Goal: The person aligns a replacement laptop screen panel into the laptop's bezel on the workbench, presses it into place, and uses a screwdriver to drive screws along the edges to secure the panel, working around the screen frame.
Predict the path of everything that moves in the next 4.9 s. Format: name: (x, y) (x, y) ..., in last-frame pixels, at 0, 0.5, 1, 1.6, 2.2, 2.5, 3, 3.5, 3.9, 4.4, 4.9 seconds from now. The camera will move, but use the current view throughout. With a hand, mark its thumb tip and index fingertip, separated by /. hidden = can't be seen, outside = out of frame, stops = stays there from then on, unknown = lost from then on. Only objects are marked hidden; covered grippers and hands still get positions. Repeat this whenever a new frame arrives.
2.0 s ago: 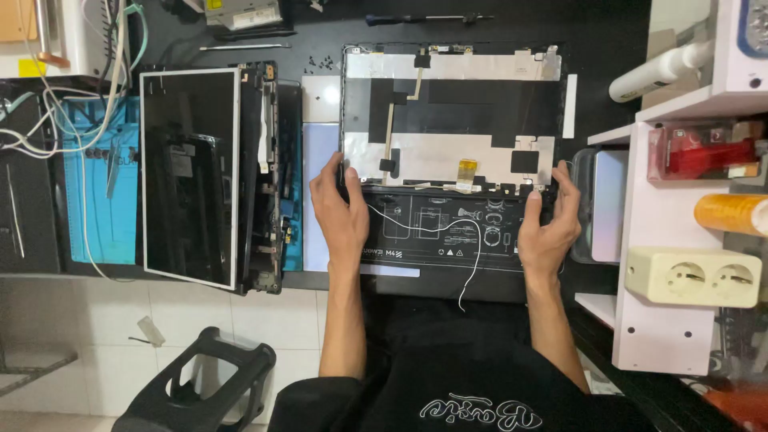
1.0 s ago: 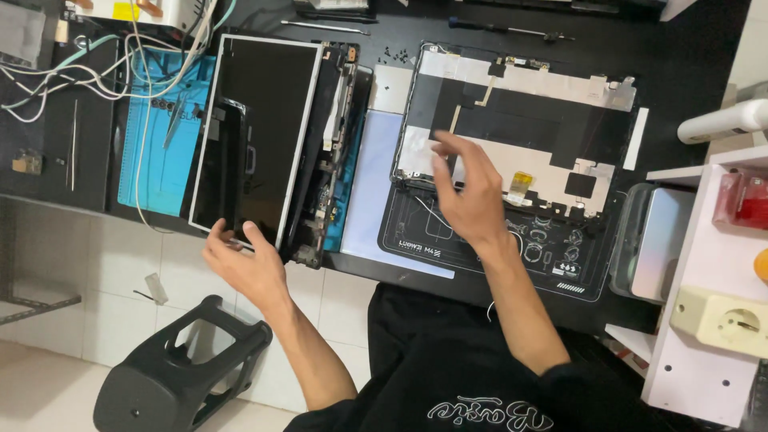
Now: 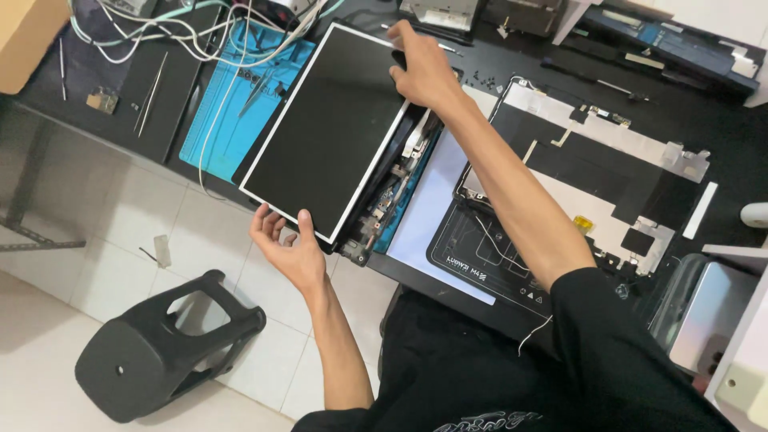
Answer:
laptop screen panel: (330, 130) (319, 116) (471, 105) (584, 167) (578, 167) (576, 170) stops
left hand: (309, 212)/(268, 203) (297, 214)/(251, 204) (359, 160)/(335, 137) (502, 137)/(514, 127) (508, 141)/(517, 135) (506, 145)/(514, 138) (509, 154)/(514, 142) (506, 156)/(513, 142) (510, 155)/(518, 131) stops
right hand: (391, 72)/(392, 34) (396, 56)/(402, 19) (632, 125)/(646, 90) (692, 238)/(718, 221) (678, 244)/(705, 225) (679, 245)/(702, 226) (680, 246)/(705, 226) (677, 241)/(708, 223) (673, 242)/(702, 227) (676, 238)/(691, 228) (562, 213)/(611, 173)

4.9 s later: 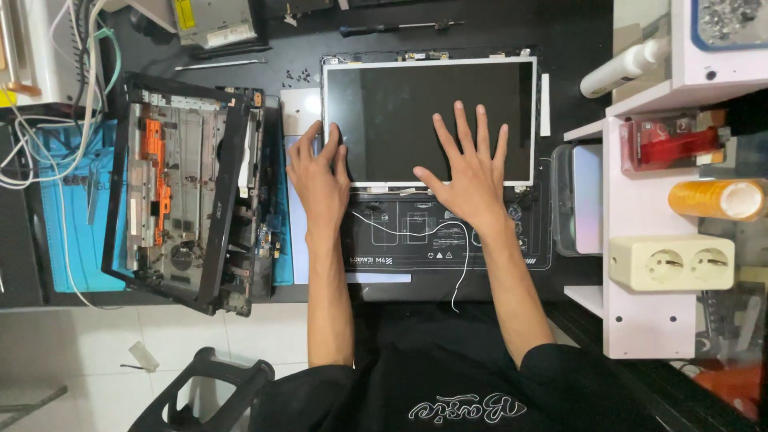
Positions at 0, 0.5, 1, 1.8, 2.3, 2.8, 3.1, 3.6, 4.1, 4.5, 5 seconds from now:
thin metal hinge bracket: hidden hidden hidden (140, 208) (196, 178) (336, 131) (321, 121) (307, 121) (307, 120) (311, 119) (314, 122)
left hand: (343, 149)/(336, 127) (337, 156)/(325, 128) (171, 229)/(150, 214) (155, 233)/(150, 234) (184, 218)/(181, 216) (312, 182)/(308, 177) (329, 177)/(325, 172) (305, 164)/(303, 168) (307, 166)/(302, 174) (308, 168)/(307, 172) (313, 170)/(310, 167)
right hand: (417, 175)/(437, 118) (413, 171)/(431, 117) (410, 177)/(422, 127) (408, 176)/(420, 130) (312, 179)/(300, 145) (368, 80)/(359, 70) (367, 90)/(359, 76) (350, 118)/(343, 95) (328, 146)/(309, 120) stops

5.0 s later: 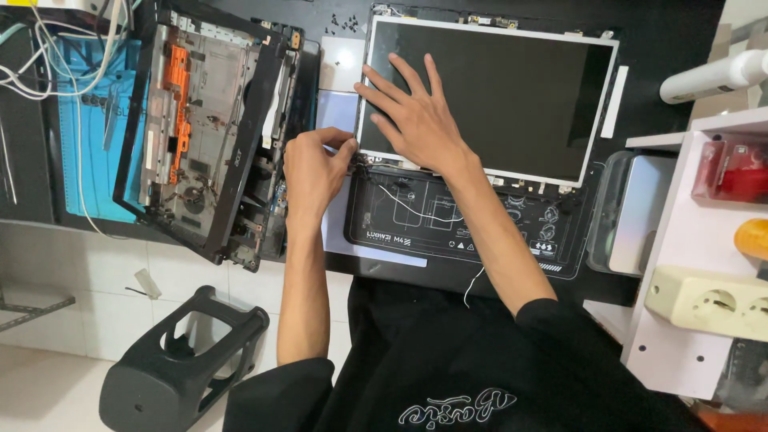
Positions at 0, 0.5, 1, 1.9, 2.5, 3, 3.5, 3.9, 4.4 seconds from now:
left hand: (353, 140)/(349, 136) (354, 141)/(350, 142) (351, 140)/(350, 138) (348, 136)/(348, 135) (355, 138)/(353, 137) (355, 141)/(353, 140) (365, 183)/(355, 165) (350, 179)/(355, 163) (351, 178)/(358, 166)

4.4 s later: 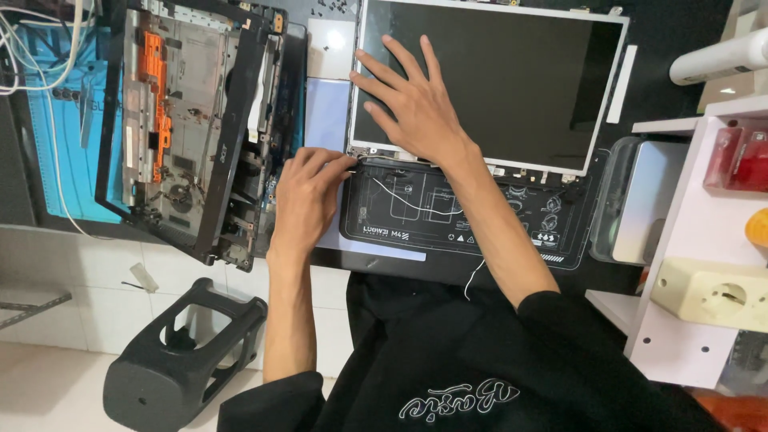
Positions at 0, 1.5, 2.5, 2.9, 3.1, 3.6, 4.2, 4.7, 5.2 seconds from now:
left hand: (345, 172)/(351, 159) (363, 29)/outside (363, 28)/outside (363, 18)/outside (361, 14)/outside (358, 109)/(364, 88) (348, 182)/(360, 161) (342, 187)/(361, 160) (343, 186)/(363, 162)
right hand: (368, 105)/(353, 76) (370, 106)/(365, 86) (372, 103)/(367, 87) (373, 106)/(365, 84) (373, 105)/(363, 80) (376, 108)/(364, 85) (373, 108)/(359, 86) stops

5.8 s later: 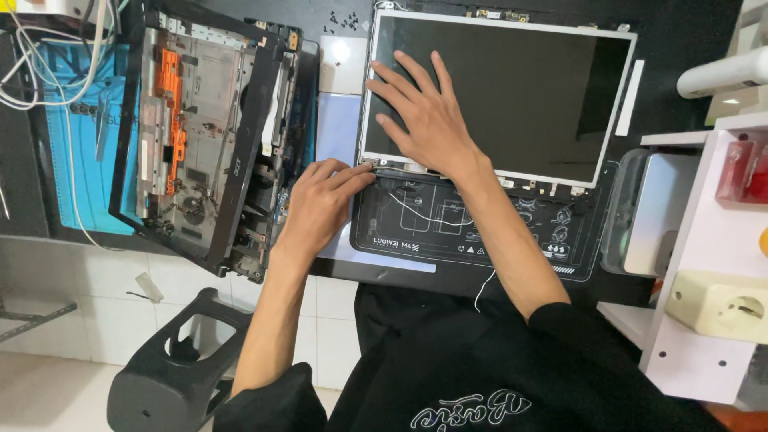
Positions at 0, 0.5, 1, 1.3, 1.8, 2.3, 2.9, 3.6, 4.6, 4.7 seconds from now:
left hand: (345, 194)/(368, 174) (348, 197)/(370, 179) (346, 200)/(369, 179) (359, 189)/(366, 179) (375, 183)/(371, 156) (376, 134)/(376, 109) (372, 120)/(370, 98) outside outside outside
right hand: (382, 119)/(372, 86) (400, 44)/(395, 9) (399, 41)/(394, 11) (399, 39)/(393, 10) (388, 46)/(390, 1) (409, 59)/(406, 21) (418, 67)/(421, 21) (417, 67)/(426, 29) (417, 72)/(418, 25) (417, 72)/(417, 27)

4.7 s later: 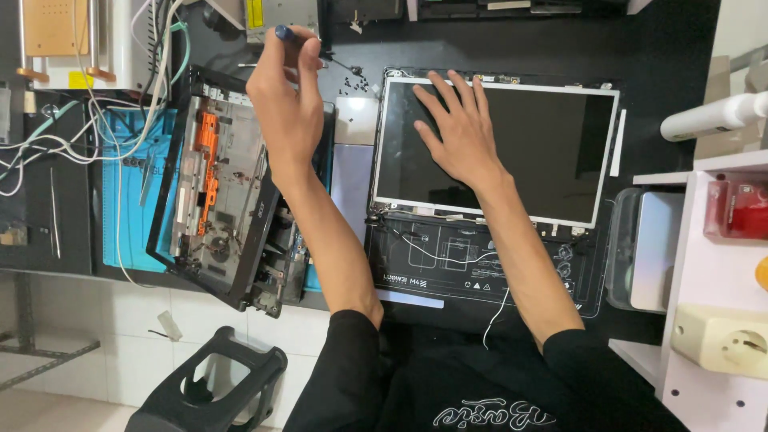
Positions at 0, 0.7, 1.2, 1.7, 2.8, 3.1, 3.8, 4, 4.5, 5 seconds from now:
blue-handled screwdriver: (318, 53) (356, 51) (373, 34) (401, 29) (376, 37) (375, 39) (372, 49) (365, 43) (348, 31) (367, 29)
tiny black screw: hidden hidden (408, 80) (430, 92) (429, 97) (427, 98) (421, 104) (414, 99) (390, 63) (392, 65)
left hand: (311, 38)/(309, 40) (334, 33)/(328, 41) (325, 25)/(326, 31) (335, 21)/(338, 30) (340, 30)/(342, 36) (345, 32)/(347, 35) (366, 44)/(353, 53) (358, 40)/(350, 49) (343, 28)/(338, 34) (355, 28)/(350, 32)
right hand: (418, 126)/(417, 90) (418, 126)/(418, 89) (424, 113)/(430, 79) (430, 103)/(429, 94) (430, 104)/(431, 101) (428, 106)/(429, 103) (424, 111)/(425, 106) (423, 111)/(422, 102) stops

